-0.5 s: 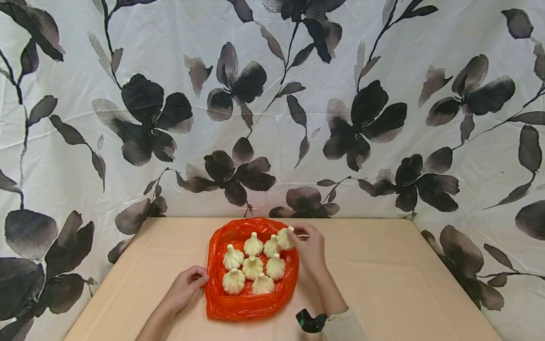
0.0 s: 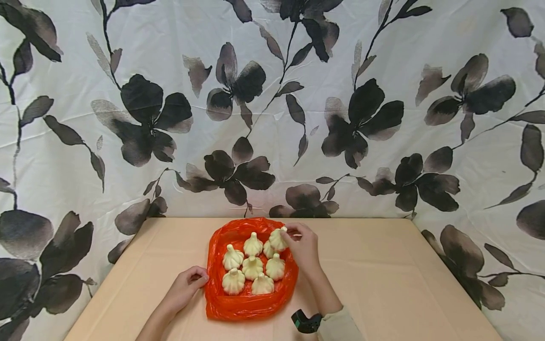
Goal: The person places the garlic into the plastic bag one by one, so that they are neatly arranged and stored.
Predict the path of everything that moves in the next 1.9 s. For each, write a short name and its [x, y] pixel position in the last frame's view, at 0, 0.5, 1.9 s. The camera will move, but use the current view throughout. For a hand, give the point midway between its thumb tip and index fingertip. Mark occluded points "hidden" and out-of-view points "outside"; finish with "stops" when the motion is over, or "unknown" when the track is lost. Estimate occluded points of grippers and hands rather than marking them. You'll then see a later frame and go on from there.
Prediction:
white garlic bulb: [278, 240] [273, 241] [265, 252]
right hand: [280, 231] [274, 234] [264, 243]

